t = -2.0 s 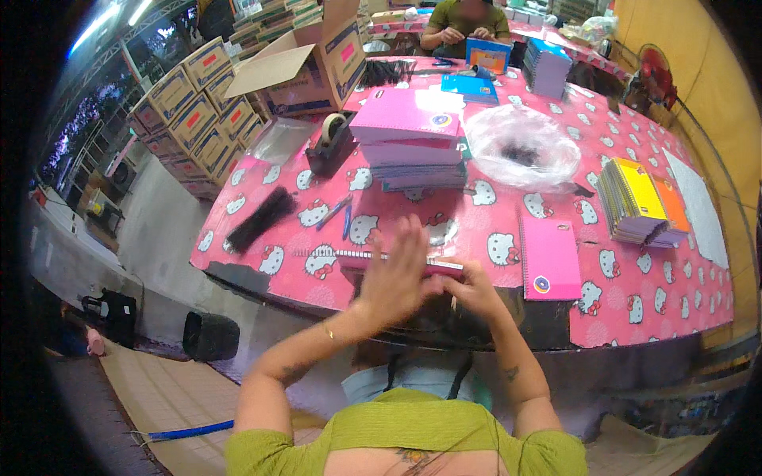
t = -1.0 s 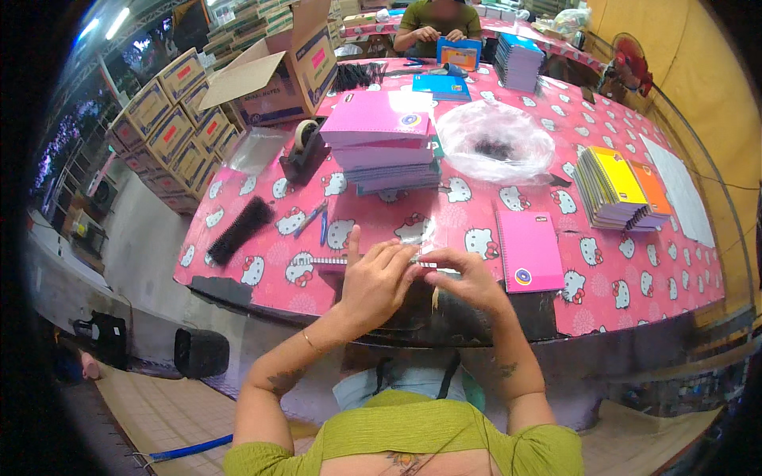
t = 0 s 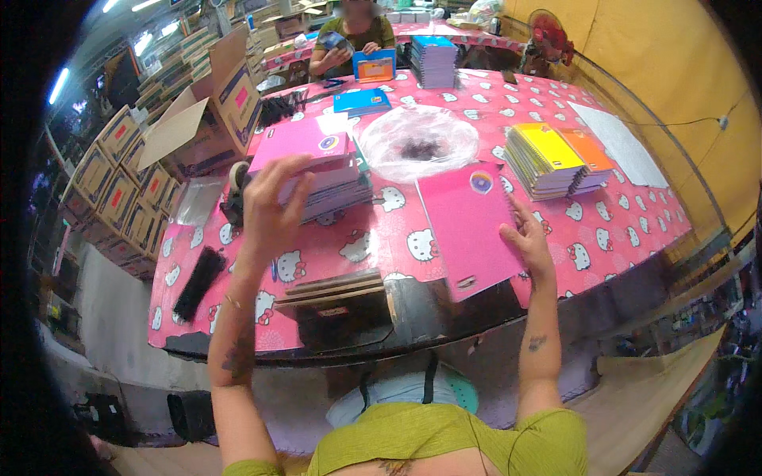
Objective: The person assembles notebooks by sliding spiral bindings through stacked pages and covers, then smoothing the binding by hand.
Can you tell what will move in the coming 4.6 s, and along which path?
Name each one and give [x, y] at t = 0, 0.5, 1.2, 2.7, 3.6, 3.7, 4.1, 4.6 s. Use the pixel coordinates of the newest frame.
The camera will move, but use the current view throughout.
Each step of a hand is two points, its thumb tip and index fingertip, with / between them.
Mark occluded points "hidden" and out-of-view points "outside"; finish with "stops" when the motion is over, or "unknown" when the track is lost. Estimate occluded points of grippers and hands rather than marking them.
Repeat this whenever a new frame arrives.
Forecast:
pink notebook: [302, 143] [310, 139] [358, 274] stops
black spiral coil: hidden hidden hidden [261, 298] [254, 312] [254, 310] [261, 304] [278, 290]
left hand: [311, 182]/[312, 163] [272, 160]/[277, 147] [323, 271]/[329, 257] [277, 284]/[273, 270] [306, 295]/[300, 278] [309, 294]/[304, 276] [312, 292]/[307, 278] [356, 312]/[314, 279]
right hand: [498, 228]/[505, 198] [494, 238]/[502, 215] [383, 288]/[389, 270] [322, 289]/[313, 273] [318, 288]/[319, 281] [319, 289]/[320, 281] [333, 284]/[324, 274] [337, 279]/[331, 270]

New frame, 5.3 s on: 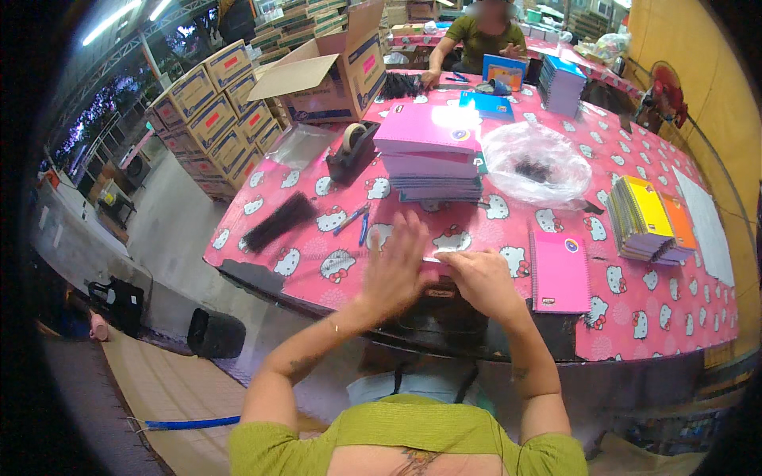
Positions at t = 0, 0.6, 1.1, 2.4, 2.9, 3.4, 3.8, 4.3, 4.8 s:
pink notebook: [443, 267] [435, 276] [435, 276] [434, 271] [422, 271] stops
black spiral coil: [381, 256] [393, 266] [395, 266] [392, 258] [399, 261] [407, 261] [407, 257] [410, 262] [413, 261]
left hand: [436, 295]/[423, 246] [444, 311]/[434, 265] [444, 285]/[420, 258] [451, 303]/[435, 253] [458, 316]/[446, 266] [470, 319]/[461, 268] [476, 303]/[463, 252] [461, 276]/[461, 267] [463, 276]/[462, 267]
right hand: [447, 272]/[440, 258] [467, 284]/[478, 243] [458, 280]/[461, 268] [457, 277]/[461, 267] [457, 280]/[450, 272] [455, 283]/[450, 271] [454, 282]/[452, 275] [479, 277]/[472, 268] [475, 273]/[478, 269]

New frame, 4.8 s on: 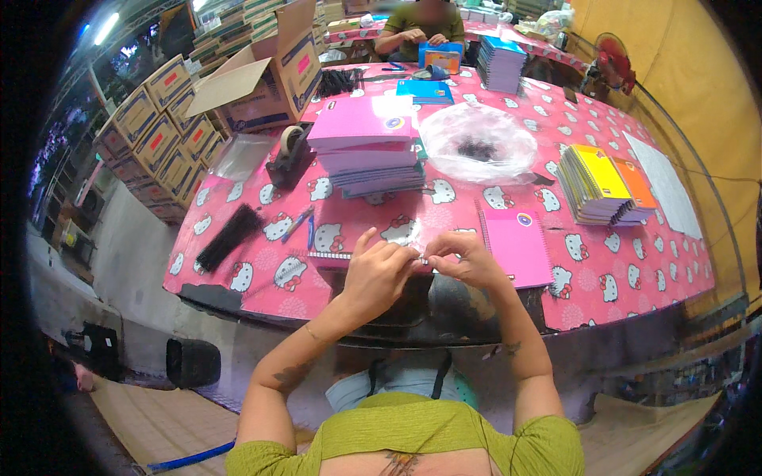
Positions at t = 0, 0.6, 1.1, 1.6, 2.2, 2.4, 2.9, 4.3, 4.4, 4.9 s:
pink notebook: [371, 263] [485, 216] [514, 246] stops
pink notebook: [363, 120] [363, 120] [363, 120] [364, 121] [410, 248] [409, 255] [405, 260] stops
black spiral coil: [485, 234] [491, 213] [489, 246] [487, 245] hidden hidden hidden hidden hidden hidden
black spiral coil: [363, 256] hidden hidden hidden [484, 247] stops
black spiral coil: hidden hidden hidden hidden hidden hidden [284, 274] [297, 268] [296, 267] [316, 263]
left hand: [415, 265]/[413, 255] [348, 185]/[349, 168] [342, 179]/[345, 171] [335, 141]/[341, 126] [371, 231]/[385, 215] [370, 245]/[387, 229] [324, 267]/[321, 253] [347, 264]/[347, 253] [354, 263]/[350, 248] [387, 287]/[351, 246]
right hand: [428, 260]/[430, 256] [519, 267]/[519, 237] [500, 292]/[504, 263] [512, 292]/[515, 267] [434, 271]/[441, 255] [422, 278]/[430, 254] [426, 275]/[442, 244] [361, 264]/[362, 251] [368, 257]/[368, 246] [383, 256]/[382, 249]

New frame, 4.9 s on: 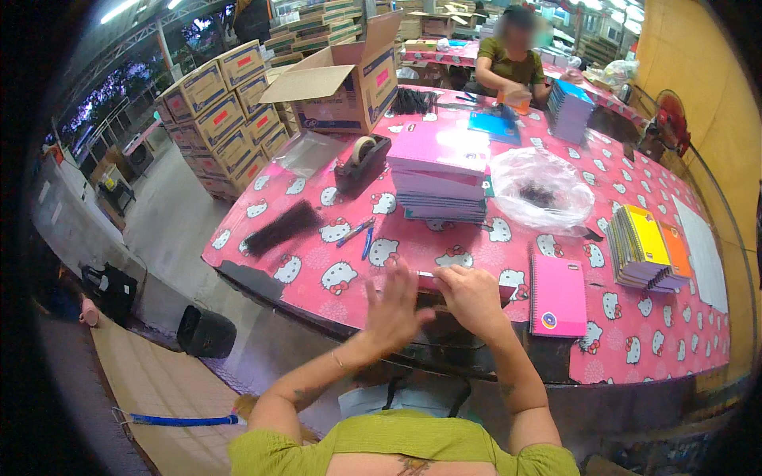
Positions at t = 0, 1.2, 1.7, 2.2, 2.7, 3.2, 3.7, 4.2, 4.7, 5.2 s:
pink notebook: [455, 286] [450, 287] [433, 285] [422, 285] [420, 284] [420, 284] [518, 257] [552, 295] [553, 294] [559, 293]
black spiral coil: [371, 273] [406, 269] [386, 268] [396, 271] [406, 273] [405, 274] [481, 286] [526, 291] stops
left hand: [434, 310]/[410, 264] [449, 324]/[446, 279] [455, 314]/[451, 266] [460, 342]/[459, 292] [470, 320]/[466, 274] [463, 294]/[463, 286] [481, 314]/[493, 283] [432, 191]/[433, 183] [426, 171]/[435, 155] [436, 142]/[438, 135]
right hand: [439, 280]/[439, 273] [475, 297]/[478, 284] [459, 297]/[462, 287] [459, 301]/[455, 288] [459, 301]/[457, 286] [482, 288]/[478, 288] [471, 332]/[510, 294] [575, 299]/[590, 285] [571, 293]/[592, 277] [504, 271]/[529, 244]

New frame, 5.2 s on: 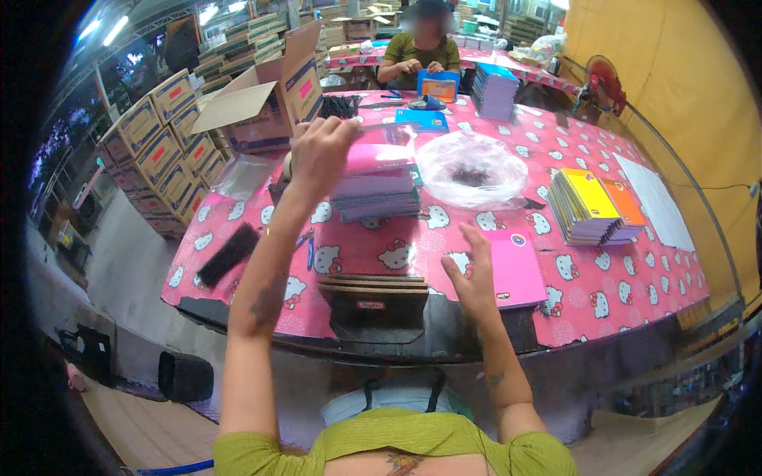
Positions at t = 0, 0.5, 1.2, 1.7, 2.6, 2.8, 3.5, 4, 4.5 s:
pink notebook: [363, 137] [411, 275] [402, 282] stops
black spiral coil: hidden hidden [236, 259] [292, 275] [299, 284] stops
left hand: [356, 143]/[357, 136] [395, 264]/[404, 247] [250, 262]/[246, 254] [320, 272]/[317, 254] [329, 272]/[331, 285] [329, 274]/[332, 286] [337, 282]/[334, 277] stops
right hand: [444, 255]/[465, 224] [422, 290]/[429, 270] [427, 292]/[438, 268] [360, 290]/[358, 272] [356, 283]/[359, 277] stops

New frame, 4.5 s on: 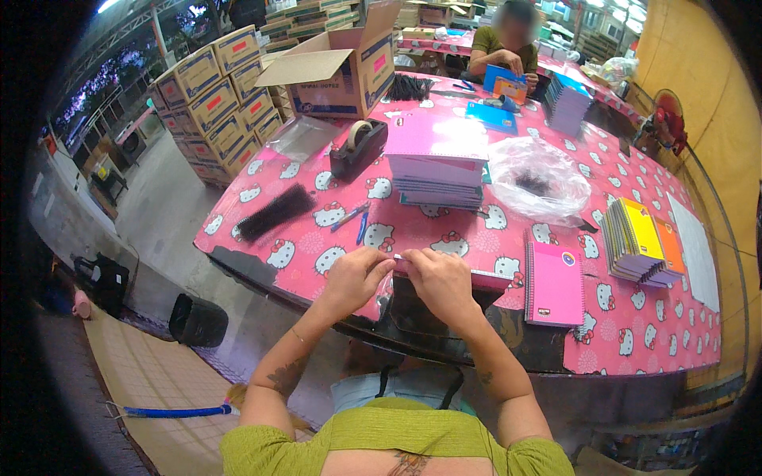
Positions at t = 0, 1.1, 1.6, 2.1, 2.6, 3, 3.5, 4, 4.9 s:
black spiral coil: [345, 258] [347, 252] [348, 247] [345, 267] [346, 261] [348, 258] [353, 255] [356, 256] [381, 257]
left hand: [392, 265]/[387, 259] [394, 254]/[390, 250] [390, 249]/[391, 246] [387, 271]/[387, 260] [389, 264]/[388, 255] [394, 263]/[394, 253] [402, 267]/[406, 250] [404, 268]/[404, 252] [431, 306]/[410, 262]
right hand: [408, 265]/[408, 258] [408, 260]/[408, 254] [409, 252]/[408, 250] [414, 272]/[417, 252] [414, 268]/[413, 256] [415, 269]/[413, 259] [415, 267]/[417, 261] [423, 271]/[421, 259] [443, 274]/[439, 258]

